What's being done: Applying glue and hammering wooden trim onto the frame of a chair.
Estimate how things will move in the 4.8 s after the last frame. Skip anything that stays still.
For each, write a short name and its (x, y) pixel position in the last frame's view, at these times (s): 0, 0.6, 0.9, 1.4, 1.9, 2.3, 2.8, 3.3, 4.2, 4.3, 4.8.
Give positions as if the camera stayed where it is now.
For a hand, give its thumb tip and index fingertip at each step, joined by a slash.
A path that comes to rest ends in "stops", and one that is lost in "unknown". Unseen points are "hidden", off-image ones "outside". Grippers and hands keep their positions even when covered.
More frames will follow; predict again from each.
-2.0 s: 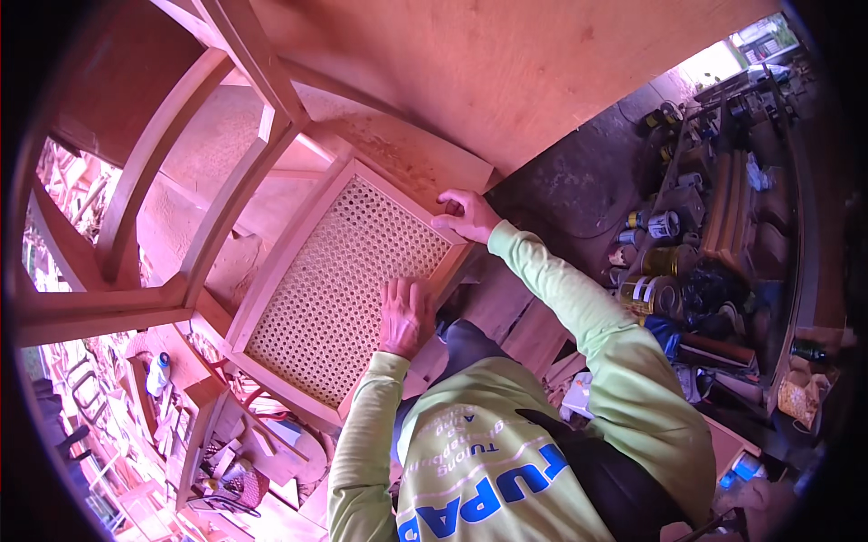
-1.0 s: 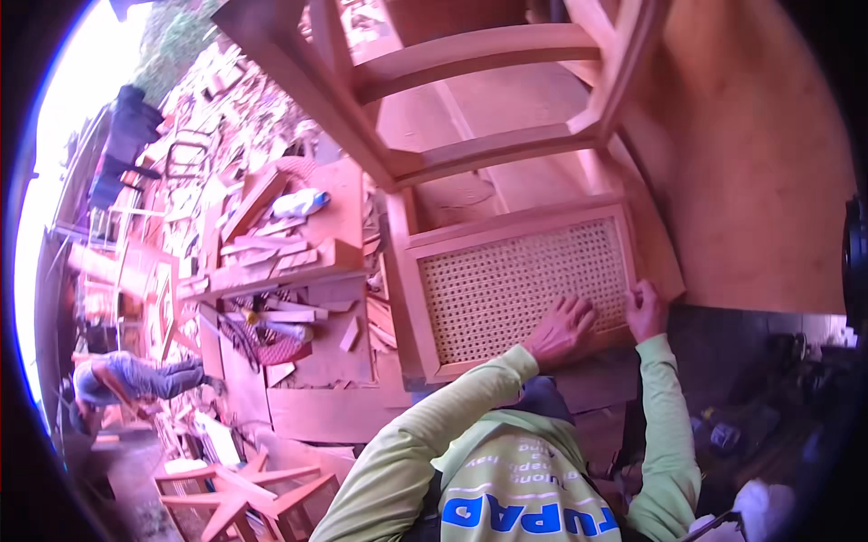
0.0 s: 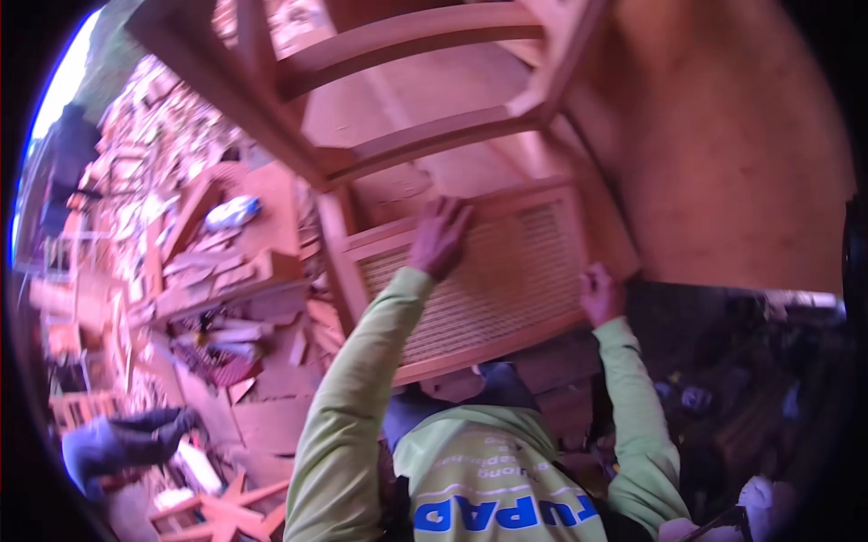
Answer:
left hand: (466, 227)/(473, 209) (561, 327)/(565, 308) (556, 325)/(561, 315) (552, 321)/(559, 311) (548, 316)/(550, 307) (546, 314)/(548, 306) (550, 314)/(552, 307) (532, 315)/(533, 296) (364, 287)/(340, 267) (364, 295)/(343, 274) (372, 309)/(347, 296)
right hand: (584, 278)/(591, 277) (581, 269)/(591, 271) (580, 266)/(591, 269) (569, 264)/(586, 263) (562, 271)/(574, 272) (576, 294)/(570, 293) (578, 292)/(572, 291) (587, 290)/(583, 284) (589, 293)/(583, 287) stops

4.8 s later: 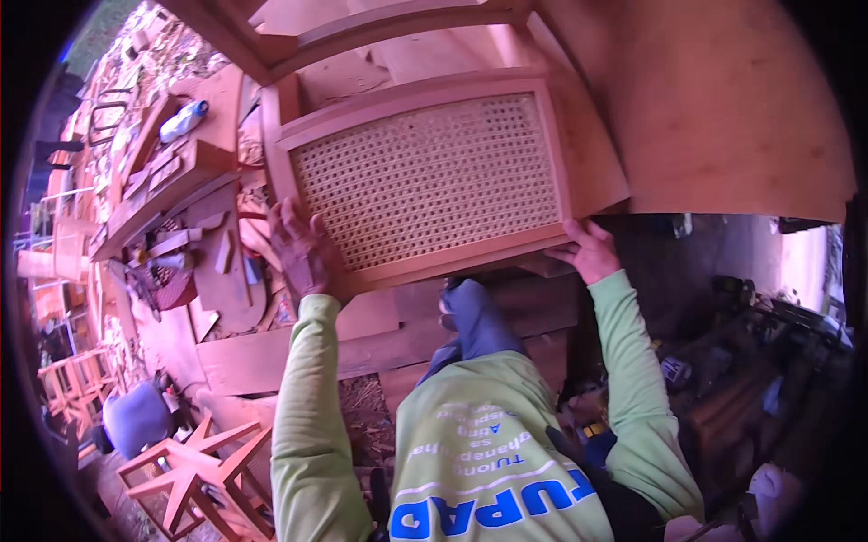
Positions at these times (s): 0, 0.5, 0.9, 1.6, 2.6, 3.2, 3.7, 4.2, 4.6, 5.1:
claw hammer with wooden handle: (165, 262) (165, 262) (165, 262) (165, 262) (165, 262) (165, 262) (179, 268) (176, 288) (168, 310) (246, 207)
left hand: (311, 216)/(285, 201) (316, 213)/(289, 197) (313, 209)/(284, 193) (317, 216)/(292, 199) (311, 206)/(302, 195) (200, 258)/(182, 259) (185, 249)/(187, 247) (185, 274)/(186, 276) (204, 316)/(199, 313) (283, 250)/(254, 211)
right hand: (569, 222)/(564, 216) (572, 220)/(564, 222) (567, 213)/(561, 216) (515, 131)/(543, 89) (525, 120)/(533, 80) (494, 126)/(513, 75) (219, 232)/(195, 207) (221, 224)/(204, 204) (341, 199)/(344, 115) (309, 214)/(323, 129)

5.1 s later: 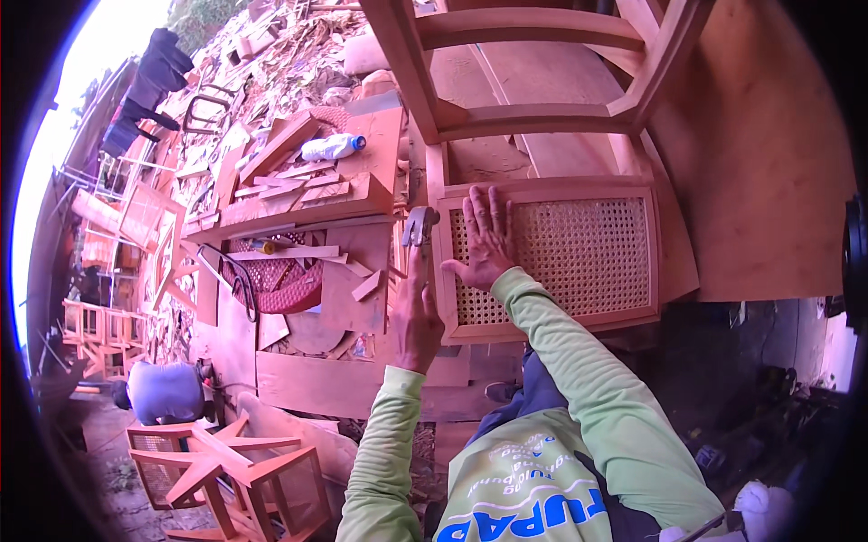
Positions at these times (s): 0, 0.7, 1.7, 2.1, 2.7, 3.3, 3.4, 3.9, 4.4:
claw hammer with wooden handle: (416, 247) (429, 235) (413, 279) (422, 335) (428, 346) (436, 338) (429, 334) stops
left hand: (429, 290)/(414, 250) (430, 273)/(422, 236) (420, 316)/(412, 282) (424, 367)/(420, 343) (429, 380)/(427, 351) (433, 372)/(432, 342) (429, 369)/(426, 340) (429, 369)/(424, 345) (428, 375)/(425, 348)

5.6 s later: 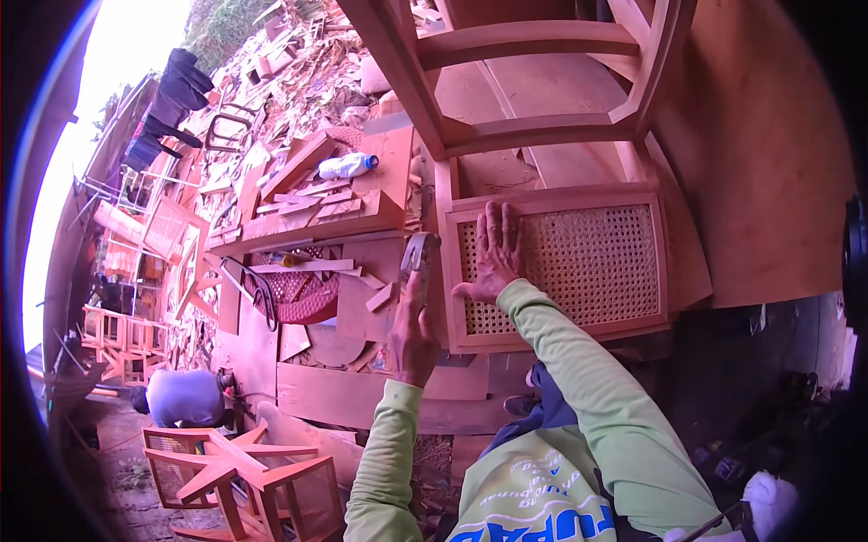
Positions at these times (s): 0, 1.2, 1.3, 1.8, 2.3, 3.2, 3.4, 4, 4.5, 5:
claw hammer with wooden handle: (414, 267) (430, 238) (433, 238) (431, 227) (431, 230) (431, 282) (419, 307) (440, 348) (440, 345) (442, 372)
left hand: (425, 310)/(412, 275) (430, 283)/(425, 242) (431, 281)/(428, 240) (430, 268)/(424, 230) (429, 273)/(426, 232) (427, 326)/(425, 288) (425, 347)/(420, 315) (437, 384)/(435, 354) (439, 386)/(435, 356) (444, 402)/(439, 379)

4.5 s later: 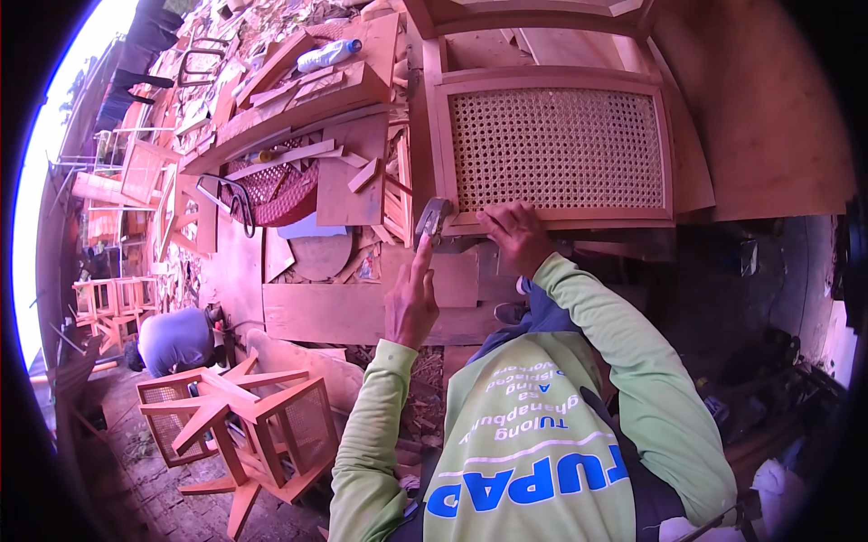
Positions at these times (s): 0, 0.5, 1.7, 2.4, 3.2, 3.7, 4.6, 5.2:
claw hammer with wooden handle: (429, 230) (432, 260) (424, 253) (432, 255) (436, 246) (424, 247) (461, 251) (507, 245)
left hand: (429, 279)/(424, 242) (435, 297)/(429, 267) (430, 291)/(421, 261) (439, 293)/(429, 260) (432, 288)/(426, 259) (432, 284)/(426, 254) (467, 292)/(461, 259) (510, 285)/(511, 251)
right hand: (493, 240)/(480, 214) (494, 242)/(489, 226) (484, 234)/(484, 215) (482, 219)/(435, 163) unknown

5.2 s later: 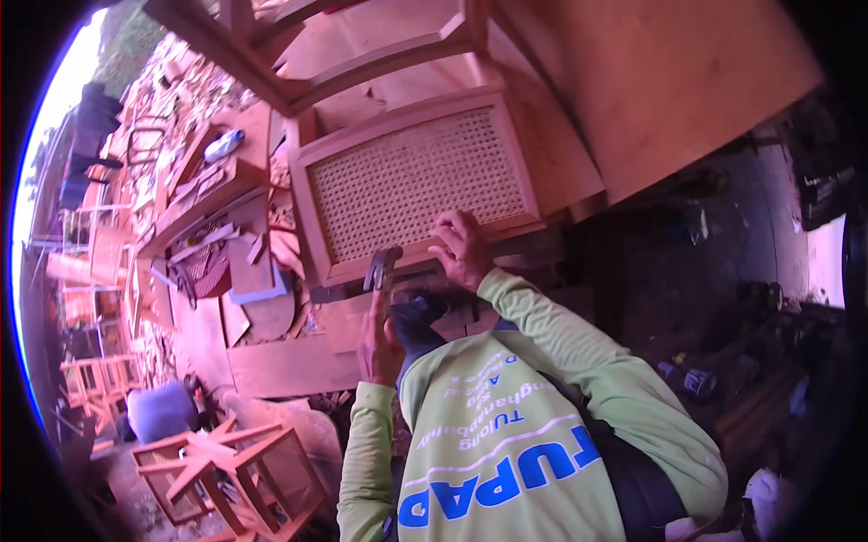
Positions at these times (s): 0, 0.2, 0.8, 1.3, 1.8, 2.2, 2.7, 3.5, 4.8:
claw hammer with wooden handle: (380, 282) (436, 257) (482, 233) (486, 234) (484, 231) (480, 228) (500, 218) (514, 218) (476, 239)
left hand: (392, 316)/(381, 287) (428, 302)/(425, 270) (467, 279)/(474, 243) (472, 280)/(478, 242) (472, 282)/(479, 244) (466, 277)/(471, 237) (482, 266)/(488, 228) (495, 265)/(508, 227) (486, 279)/(460, 238)
right hand: (439, 247)/(447, 233) (534, 218)/(551, 221) (513, 215)/(529, 211) (509, 208)/(531, 213) (507, 209)/(528, 210) (521, 210)/(531, 215) (511, 158)/(527, 146) (501, 166)/(513, 156) (531, 147)/(538, 135)

